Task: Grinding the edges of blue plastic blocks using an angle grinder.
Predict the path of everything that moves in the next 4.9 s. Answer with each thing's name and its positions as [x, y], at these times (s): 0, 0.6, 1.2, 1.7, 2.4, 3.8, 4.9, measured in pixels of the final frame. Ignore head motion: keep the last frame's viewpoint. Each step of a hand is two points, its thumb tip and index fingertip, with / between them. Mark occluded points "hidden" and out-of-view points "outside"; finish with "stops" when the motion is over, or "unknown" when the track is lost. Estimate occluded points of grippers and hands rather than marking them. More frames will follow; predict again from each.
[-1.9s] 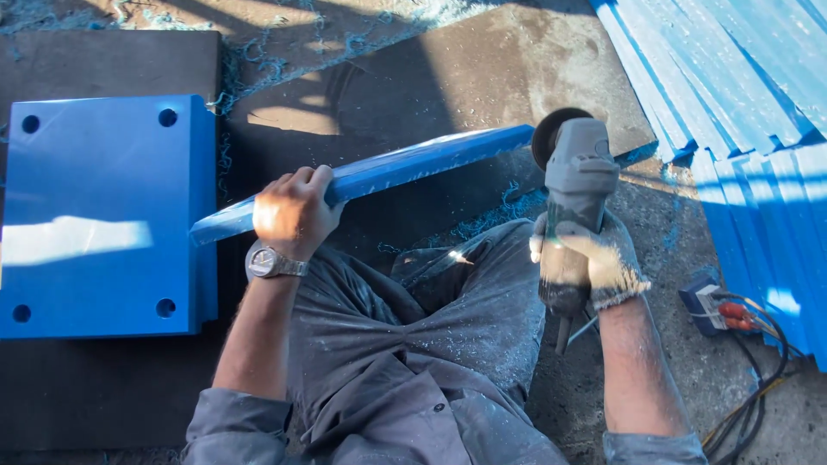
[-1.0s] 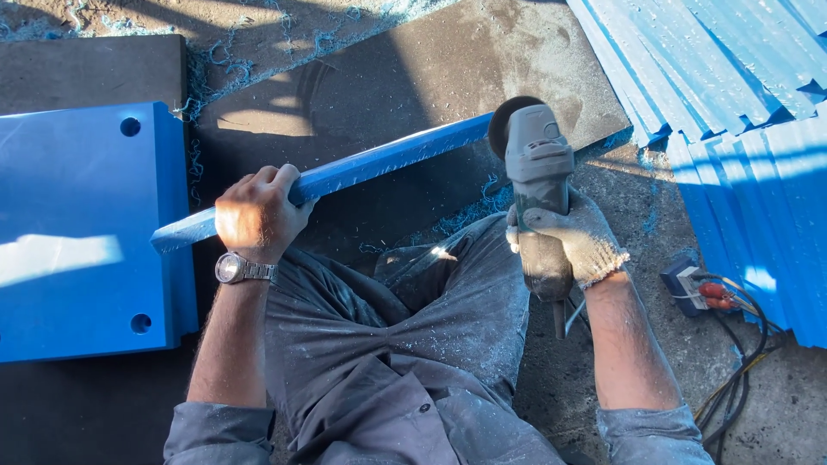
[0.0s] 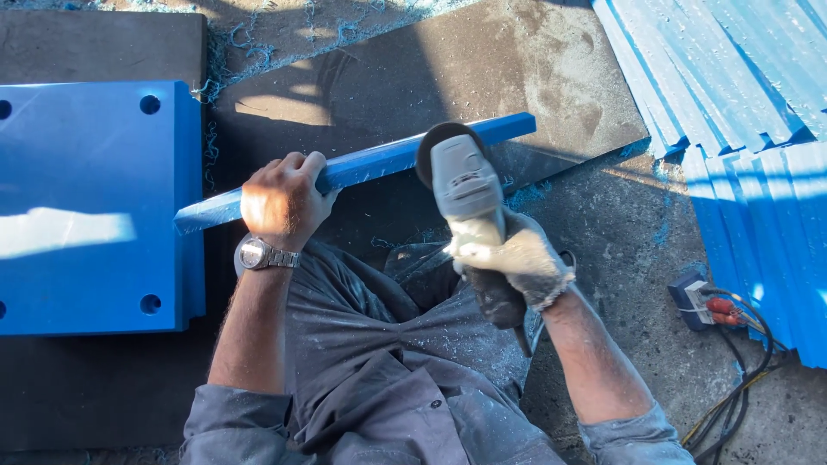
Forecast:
blue plastic block with corner holes: [355, 168] [358, 166] [358, 159] [358, 161] [366, 158] stops
gray angle grinder: [473, 220] [463, 217] [433, 218] [390, 231] [333, 241] [296, 260] [267, 302]
left hand: [338, 191]/[318, 167] [339, 185]/[318, 166] [327, 185]/[296, 169] [279, 203]/[229, 183] [266, 203]/[222, 185] [268, 198]/[226, 180] [258, 199]/[225, 186]
right hand: [464, 255]/[468, 226] [455, 246]/[458, 224] [429, 244]/[427, 221] [385, 259]/[388, 224] [329, 278]/[333, 241] [279, 298]/[290, 258] [247, 314]/[261, 292]

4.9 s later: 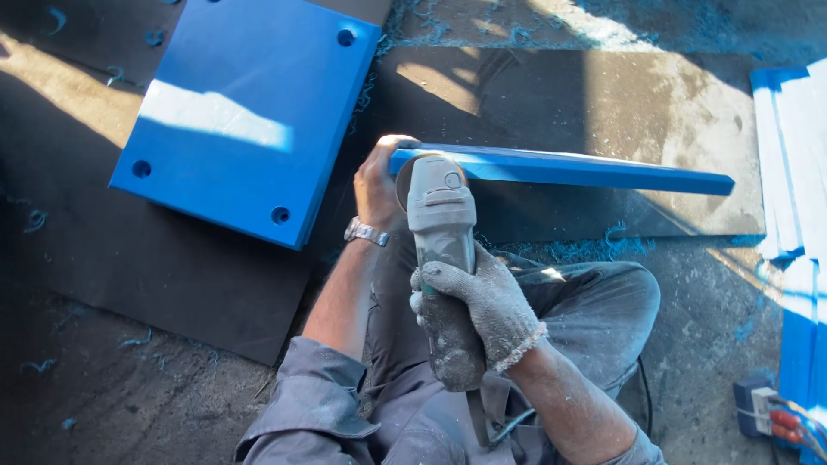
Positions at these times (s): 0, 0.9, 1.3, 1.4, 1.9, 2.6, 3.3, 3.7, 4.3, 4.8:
blue plastic block with corner holes: [558, 168] [548, 189] [520, 160] [521, 145] [642, 134] [616, 175] [632, 180] [626, 187] [657, 178] [669, 189]
gray angle grinder: [443, 265] [718, 346] [732, 358] [745, 363] [805, 376] [729, 334] [539, 271] [753, 329] outside [719, 361]
left hand: [432, 168]/[412, 146] [518, 189]/[541, 158] [651, 178]/[667, 153] [661, 151]/[671, 131] [550, 126]/[552, 78] [512, 176]/[502, 134] [520, 170]/[511, 138] [527, 182]/[515, 145] [625, 179]/[657, 156] [657, 201]/[675, 185]
right hand: [433, 268]/[431, 253] [724, 336]/[686, 325] [740, 362]/[702, 329] [752, 369]/[712, 335] [795, 401]/[763, 346] [719, 363]/[676, 309] [511, 284]/[506, 260] [737, 336]/[692, 300] outside [678, 369]/[729, 374]

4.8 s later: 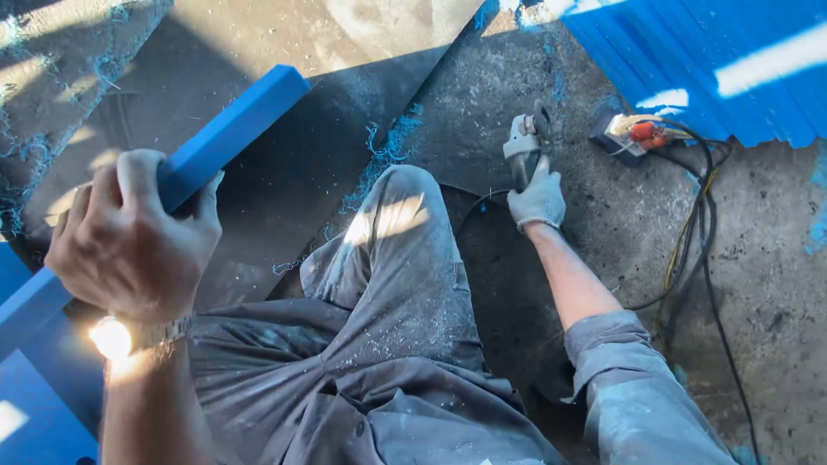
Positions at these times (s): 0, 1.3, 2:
blue plastic block with corner holes: [174, 181] [150, 253] [126, 348]
gray angle grinder: [527, 155] [490, 158] [490, 158]
left hand: [198, 190]/[153, 186] [160, 303]/[120, 286] [52, 451]/[61, 422]
right hand: [509, 191]/[545, 155] [354, 205]/[344, 202] [211, 293]/[215, 282]

